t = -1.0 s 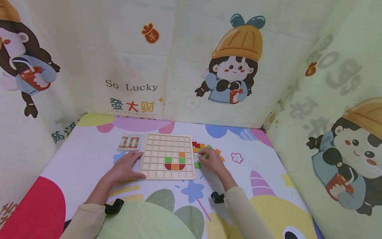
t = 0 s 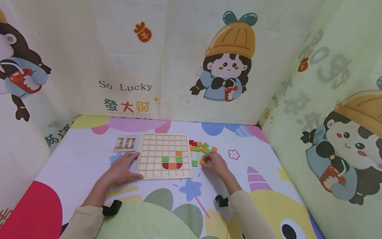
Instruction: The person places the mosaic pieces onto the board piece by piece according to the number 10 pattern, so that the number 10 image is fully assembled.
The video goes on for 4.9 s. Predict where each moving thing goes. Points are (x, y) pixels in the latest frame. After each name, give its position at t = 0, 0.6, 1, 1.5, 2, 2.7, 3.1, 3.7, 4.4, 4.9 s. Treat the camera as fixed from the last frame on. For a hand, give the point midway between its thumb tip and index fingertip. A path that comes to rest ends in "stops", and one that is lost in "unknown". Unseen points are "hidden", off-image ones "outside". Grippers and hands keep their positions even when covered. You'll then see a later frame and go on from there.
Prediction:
orange square tile: (202, 162) (198, 160) (187, 161) (176, 164) (169, 163) (166, 155) stops
right hand: (202, 164) (198, 162) (185, 164) (175, 167) (167, 165) (164, 156) (163, 154) (164, 154) (180, 150) (192, 152)

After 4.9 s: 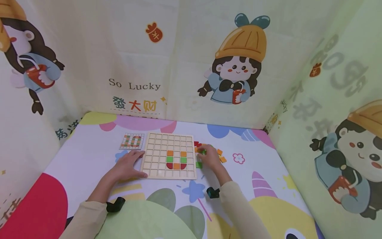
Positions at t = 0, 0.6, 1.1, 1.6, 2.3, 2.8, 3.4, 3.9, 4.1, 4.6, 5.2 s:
green square tile: (202, 151) (202, 151) (202, 153) (197, 152) (184, 151) stops
right hand: (197, 153) (202, 152) (202, 154) (196, 154) (183, 151) (182, 149) (181, 149) (189, 152) (189, 154) (183, 154) (190, 157)

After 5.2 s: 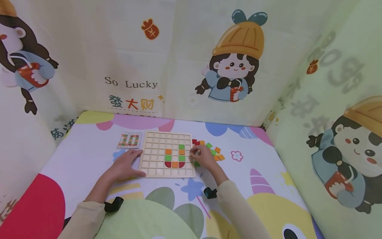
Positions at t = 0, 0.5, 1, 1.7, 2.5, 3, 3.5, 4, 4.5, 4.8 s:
green square tile: (196, 163) (197, 162) (197, 162) (194, 157) (178, 152) (172, 149) (169, 147) stops
right hand: (189, 155) (194, 163) (196, 165) (193, 159) (176, 153) (170, 151) (167, 147) (166, 147) (175, 144) (184, 143)

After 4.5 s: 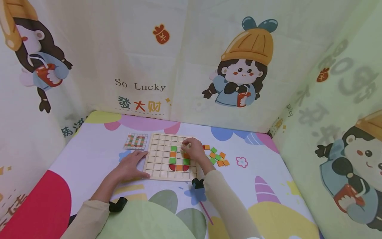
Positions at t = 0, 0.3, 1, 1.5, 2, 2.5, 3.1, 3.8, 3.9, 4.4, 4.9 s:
red quarter-circle tile: (200, 145) (200, 145) (200, 145) (199, 145) (201, 145) (199, 145) (190, 143) (186, 145) stops
right hand: (180, 147) (189, 146) (199, 146) (198, 146) (199, 147) (198, 146) (186, 145) (184, 146) (185, 146) (200, 144) (204, 149)

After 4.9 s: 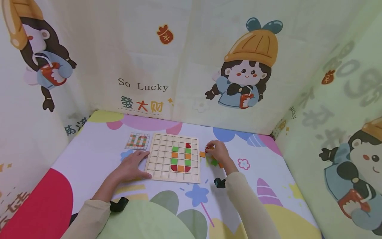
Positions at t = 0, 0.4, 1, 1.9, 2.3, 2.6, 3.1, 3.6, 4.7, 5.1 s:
red quarter-circle tile: (208, 148) (209, 148) (207, 149) (201, 147) (194, 146) (187, 146) (179, 145) (176, 144) stops
right hand: (206, 150) (205, 151) (206, 151) (201, 148) (194, 147) (187, 147) (179, 146) (176, 145) (191, 144) (199, 145)

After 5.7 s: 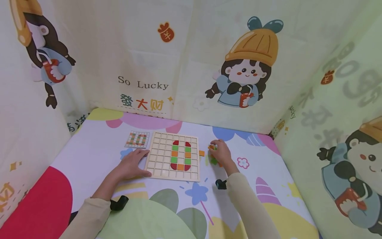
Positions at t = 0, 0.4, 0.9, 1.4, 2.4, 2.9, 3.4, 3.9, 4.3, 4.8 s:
orange square tile: (211, 147) (211, 148) (209, 148) (203, 148) (188, 145) (183, 144) stops
right hand: (210, 148) (211, 148) (209, 149) (203, 149) (188, 147) (183, 145) (181, 145) (186, 144) (194, 145) (202, 148)

